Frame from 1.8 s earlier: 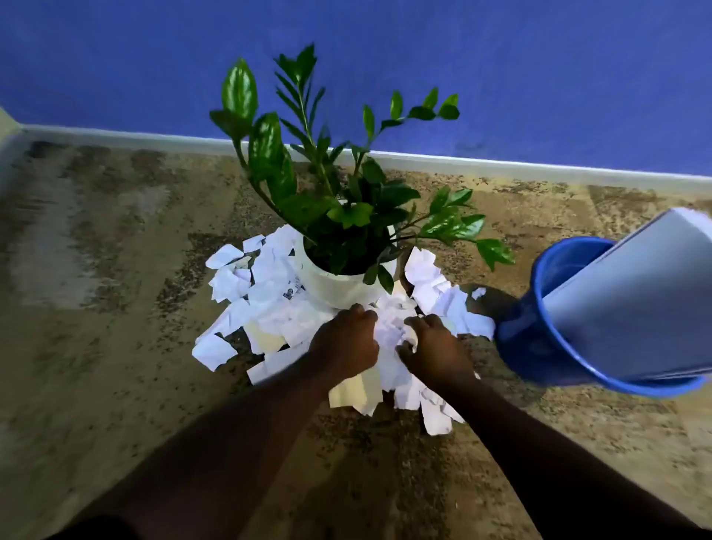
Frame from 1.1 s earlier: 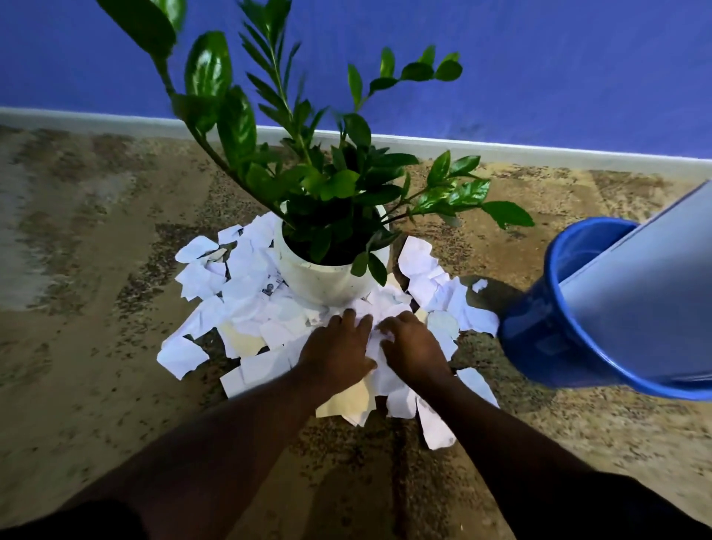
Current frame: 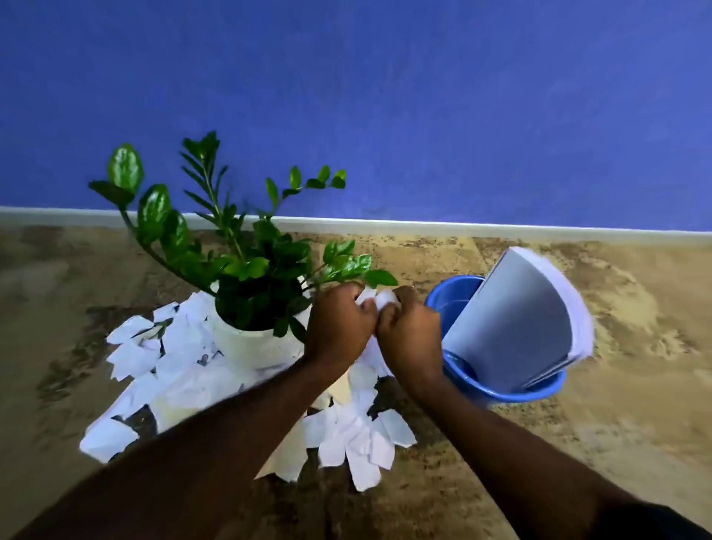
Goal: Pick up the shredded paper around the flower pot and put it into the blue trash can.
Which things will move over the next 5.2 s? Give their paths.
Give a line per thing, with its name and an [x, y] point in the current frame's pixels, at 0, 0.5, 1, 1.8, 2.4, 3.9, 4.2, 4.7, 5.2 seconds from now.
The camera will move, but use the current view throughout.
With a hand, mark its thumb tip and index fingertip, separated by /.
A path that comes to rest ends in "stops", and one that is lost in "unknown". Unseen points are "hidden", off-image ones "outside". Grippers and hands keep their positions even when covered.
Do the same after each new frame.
handful of white paper scraps: [379, 298] [482, 280] [455, 331] hidden hidden hidden hidden hidden hidden
handful of white and cream paper scraps: hidden hidden hidden [334, 386] [328, 386] [444, 294] [478, 292] [480, 296] [462, 368]
left hand: [367, 300]/[358, 314] [461, 275]/[449, 276] [449, 284]/[450, 294] [315, 403]/[316, 376] [321, 406]/[314, 374] [425, 287]/[416, 287] [468, 286]/[451, 281] [471, 288]/[455, 299] [447, 280]/[453, 282]
right hand: [394, 299]/[391, 300] [513, 270]/[513, 291] [485, 285]/[487, 301] [336, 409]/[349, 371] [322, 401]/[333, 379] [477, 270]/[469, 271] [514, 282]/[502, 287] [509, 280]/[503, 287] [468, 280]/[466, 292]

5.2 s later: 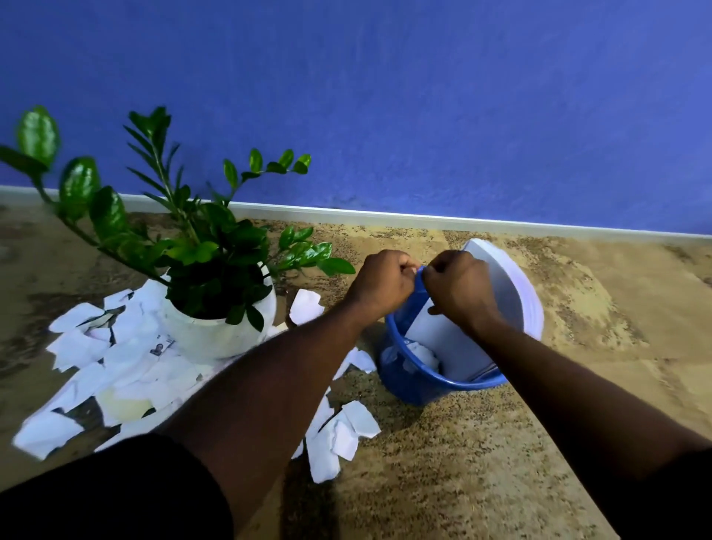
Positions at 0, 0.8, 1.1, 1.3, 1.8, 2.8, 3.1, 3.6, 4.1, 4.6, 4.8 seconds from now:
handful of white paper scraps: hidden [338, 354] [345, 359] [342, 354] [341, 320] [427, 355] hidden hidden hidden hidden hidden
handful of white paper scraps: [348, 429] [348, 429] [348, 429] [348, 429] [348, 429] [348, 429] [348, 429] [323, 419] [324, 403] [332, 361] [338, 335]
left hand: [410, 268]/[417, 270] [333, 368]/[326, 354] [348, 356]/[339, 359] [344, 352]/[339, 345] [332, 305]/[329, 313] [415, 277]/[421, 271] [351, 327]/[355, 326] [305, 429]/[312, 371] [308, 390]/[313, 371] [320, 355]/[314, 352] [327, 329]/[321, 327]
right hand: [431, 268]/[428, 280] [344, 376]/[352, 342] [347, 353]/[351, 338] [345, 341]/[340, 359] [357, 332]/[355, 326] [455, 285]/[457, 279] [351, 329]/[351, 318] [329, 457]/[331, 390] [330, 421]/[328, 407] [341, 375]/[338, 371] [345, 358]/[345, 351]

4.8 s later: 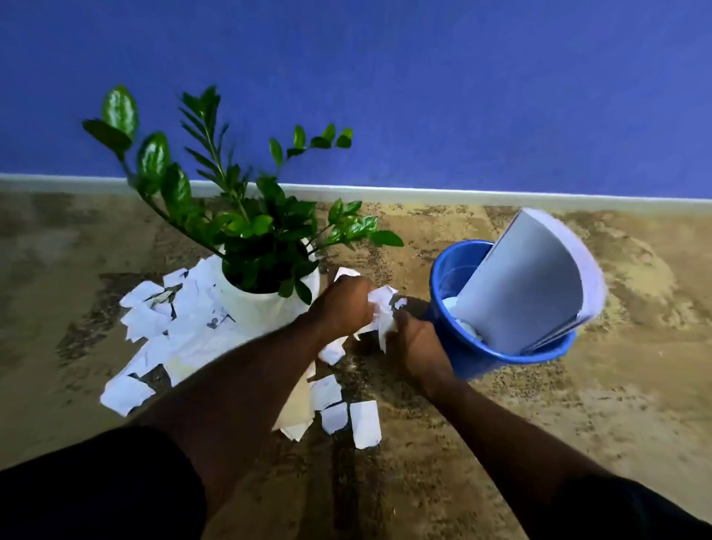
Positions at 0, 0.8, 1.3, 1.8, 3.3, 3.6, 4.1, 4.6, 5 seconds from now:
handful of white paper scraps: [382, 312] [479, 246] [481, 250] [469, 313] hidden hidden hidden hidden hidden
handful of white and cream paper scraps: hidden hidden hidden hidden [348, 344] [357, 332] [382, 280] [480, 231] [482, 258]
left hand: [372, 305]/[365, 304] [467, 240]/[454, 245] [474, 241]/[459, 263] [471, 261]/[456, 240] [343, 347]/[339, 324] [337, 335]/[341, 312] [365, 280]/[378, 257] [462, 233]/[481, 204] [474, 254]/[489, 227]
right hand: [390, 334]/[389, 327] [501, 236]/[501, 260] [507, 232]/[524, 267] [491, 243]/[500, 267] [347, 350]/[367, 364] [369, 345]/[372, 332] [387, 292]/[395, 271] [497, 242]/[497, 231] [516, 256]/[516, 227]

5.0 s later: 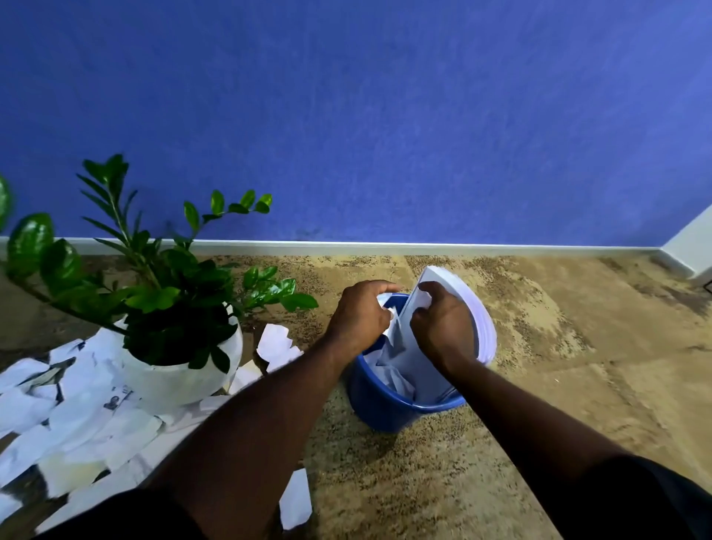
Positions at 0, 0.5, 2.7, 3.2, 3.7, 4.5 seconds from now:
handful of white paper scraps: hidden hidden [291, 356] [287, 361] [332, 295] [394, 309]
left hand: [387, 309]/[398, 283] [401, 313]/[396, 285] [290, 365]/[279, 358] [273, 352]/[270, 341] [325, 293]/[320, 284] [386, 307]/[387, 306]
right hand: [423, 309]/[421, 282] [411, 314]/[412, 293] [295, 369]/[294, 366] [305, 369]/[295, 354] [346, 312]/[343, 301] [412, 312]/[401, 305]

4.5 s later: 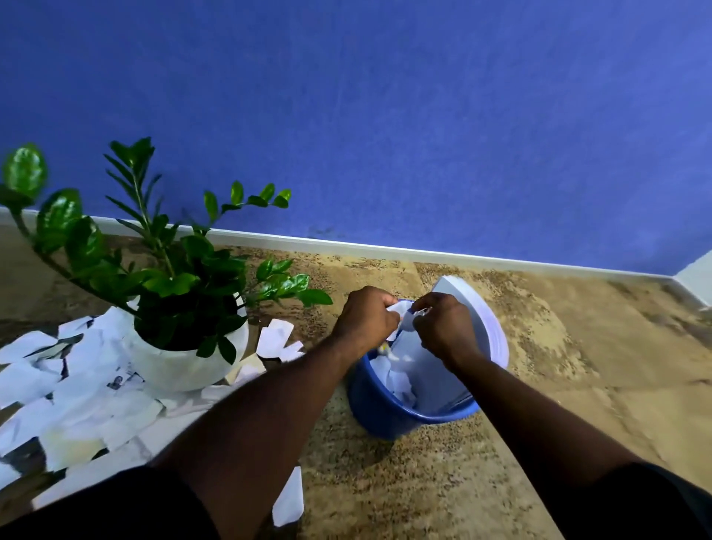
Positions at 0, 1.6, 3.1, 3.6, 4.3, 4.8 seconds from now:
handful of white paper scraps: [275, 338] [292, 347] [311, 332] [374, 273] [407, 300] [395, 382]
left hand: [397, 313]/[397, 312] [297, 347]/[278, 324] [302, 323]/[292, 318] [358, 278]/[354, 284] [395, 292]/[386, 310] [390, 331]/[390, 295]
right hand: [422, 319]/[411, 312] [292, 369]/[318, 355] [306, 368]/[308, 355] [356, 305]/[354, 310] [431, 314]/[428, 325] [421, 314]/[422, 294]

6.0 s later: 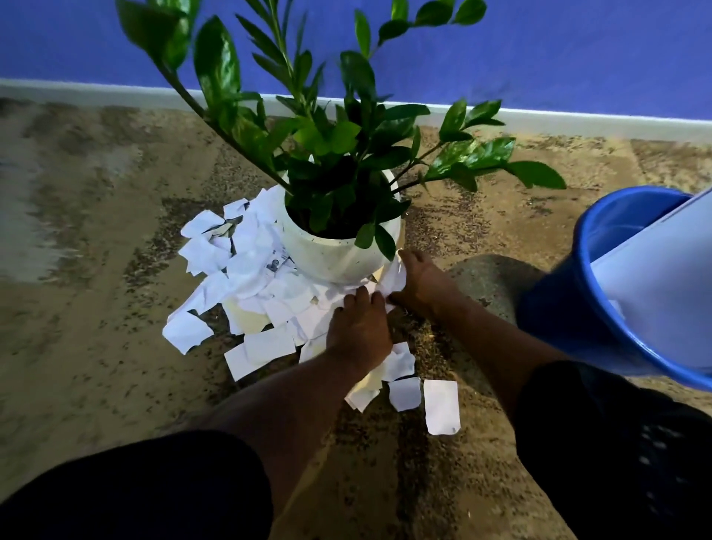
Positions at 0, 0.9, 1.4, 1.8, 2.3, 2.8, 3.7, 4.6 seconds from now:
handful of white paper scraps: [389, 281] [401, 292] [497, 211] [692, 131] outside [632, 275] hidden hidden
left hand: [391, 315]/[377, 290] [384, 299]/[380, 278] [508, 234]/[519, 225] [633, 148]/[653, 121] [710, 183]/outside [652, 196]/[686, 182] [391, 337]/[411, 304] [380, 335]/[388, 323]
right hand: [385, 298]/[403, 250] [410, 281]/[413, 264] [494, 217]/[495, 224] [711, 113]/outside outside outside [450, 321]/[458, 310] [399, 355]/[394, 342]

